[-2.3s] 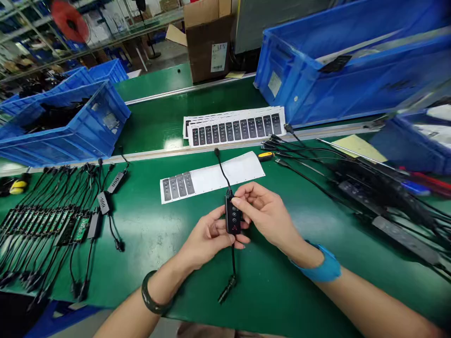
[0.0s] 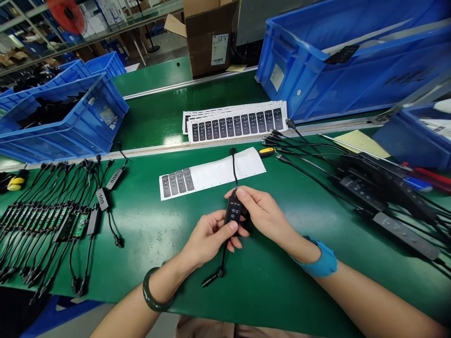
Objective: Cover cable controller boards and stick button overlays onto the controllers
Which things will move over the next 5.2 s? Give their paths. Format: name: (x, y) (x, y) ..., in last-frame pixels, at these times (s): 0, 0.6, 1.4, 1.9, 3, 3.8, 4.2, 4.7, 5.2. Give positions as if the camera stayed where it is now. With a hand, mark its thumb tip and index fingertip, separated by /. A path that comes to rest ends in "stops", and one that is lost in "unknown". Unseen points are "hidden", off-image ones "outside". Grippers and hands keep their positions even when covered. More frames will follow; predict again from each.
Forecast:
black cable controller: (233, 212) hidden hidden hidden (376, 183) stops
black cable controller: (102, 199) (102, 199) (102, 199) (87, 167) (230, 206) stops
black button overlay: (233, 212) hidden hidden hidden (376, 183) stops
black button overlay: (188, 179) (188, 179) (186, 177) (239, 186) (237, 207) stops
white overlay backing sheet: (212, 174) (212, 174) (211, 169) (204, 179) stops
left hand: (243, 220)/(244, 221) (220, 210)/(220, 198) (169, 207)/(176, 191) (91, 175)/(90, 171) (242, 228)/(234, 194) (243, 227)/(236, 196) stops

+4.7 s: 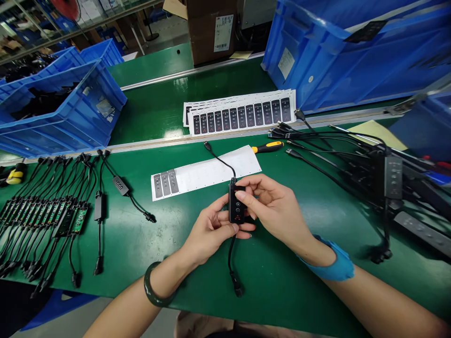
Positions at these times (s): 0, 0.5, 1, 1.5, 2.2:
black button overlay: (239, 206) (239, 205) (238, 206) (236, 202) (231, 201)
left hand: (247, 224)/(240, 192) (248, 225)/(241, 192) (248, 222)/(242, 193) (253, 227)/(250, 210) (240, 205)/(243, 209)
right hand: (236, 191)/(237, 189) (236, 192)/(237, 188) (236, 193)/(235, 190) (224, 212)/(225, 178) (230, 196)/(222, 179)

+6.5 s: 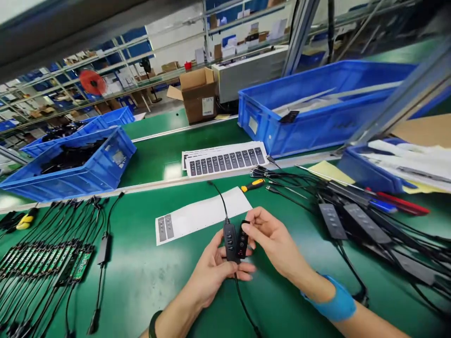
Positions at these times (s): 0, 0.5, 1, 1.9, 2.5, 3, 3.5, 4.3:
black cable controller: (230, 242) (236, 246) (237, 247) (237, 246) (238, 250) (234, 247) hidden hidden
black button overlay: (243, 240) (238, 246) (239, 246) (238, 247) (238, 248) (234, 245) hidden hidden
left hand: (245, 266)/(238, 231) (249, 270)/(242, 232) (249, 270)/(242, 232) (250, 265)/(237, 227) (257, 267)/(255, 259) (241, 244)/(246, 249) (235, 249)/(220, 219) (193, 235)/(192, 216)
right hand: (241, 223)/(248, 226) (234, 230)/(240, 232) (234, 229)/(241, 232) (234, 232)/(240, 233) (229, 244)/(225, 230) (232, 239)/(222, 218) (293, 182)/(293, 176) (176, 226)/(182, 230)

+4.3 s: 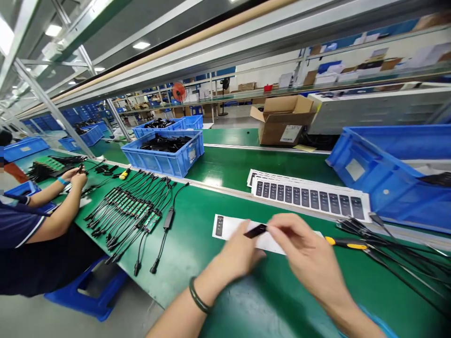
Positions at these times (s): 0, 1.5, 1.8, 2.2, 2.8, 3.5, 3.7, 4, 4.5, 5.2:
black cable controller: (169, 219) (295, 280) (296, 281) (296, 283) (294, 281) (294, 280) (287, 281) (293, 270) hidden hidden
black button overlay: (255, 231) (312, 276) (312, 276) (310, 278) (308, 277) (309, 279) (304, 278) (315, 275) hidden hidden
black button overlay: (219, 225) (219, 225) (219, 225) (219, 225) (219, 225) (219, 225) (219, 225) (219, 225) (219, 225) (234, 195)
white overlay backing sheet: (266, 238) (284, 234) (284, 234) (284, 234) (284, 234) (284, 234) (284, 234) (284, 234) (259, 236) (263, 239)
left hand: (254, 247)/(256, 229) (326, 303)/(312, 267) (325, 303)/(312, 267) (328, 299)/(312, 267) (327, 301)/(306, 261) (330, 294)/(324, 295) (323, 282)/(318, 292) (319, 284)/(314, 281) (301, 293)/(283, 248) (299, 288)/(282, 248)
right hand: (268, 228)/(269, 235) (311, 260)/(315, 263) (311, 260)/(315, 263) (308, 262)/(312, 264) (306, 262)/(310, 263) (315, 257)/(296, 255) (307, 267)/(294, 245) (327, 258)/(312, 235) (287, 236)/(279, 228) (245, 207)/(238, 195)

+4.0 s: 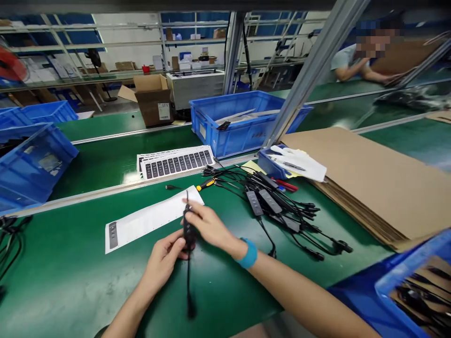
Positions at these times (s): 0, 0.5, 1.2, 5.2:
black button overlay: (113, 235) (113, 235) (101, 202) (126, 184)
white overlay backing sheet: (154, 219) (146, 227) (148, 229) hidden
left hand: (188, 236)/(192, 232) (190, 246)/(174, 219) (186, 245)/(172, 221) (97, 210)/(103, 206)
right hand: (190, 211)/(182, 198) (168, 211)/(163, 207) (107, 212)/(98, 203) (140, 194)/(122, 173)

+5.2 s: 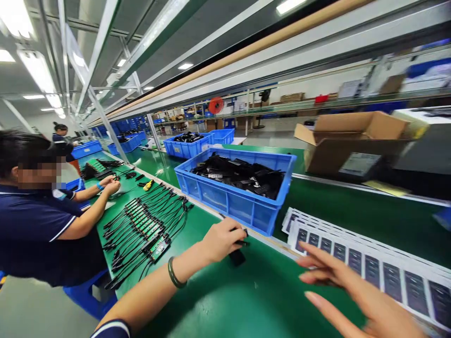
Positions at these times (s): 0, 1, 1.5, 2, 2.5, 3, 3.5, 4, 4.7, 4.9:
cable controller with green circuit board: (159, 249) (161, 249) (173, 275) (196, 325) outside outside outside outside outside outside
black button overlay: (290, 250) hidden hidden (239, 279) (277, 323) outside outside outside outside outside
left hand: (240, 241)/(245, 241) (161, 263)/(158, 256) unknown

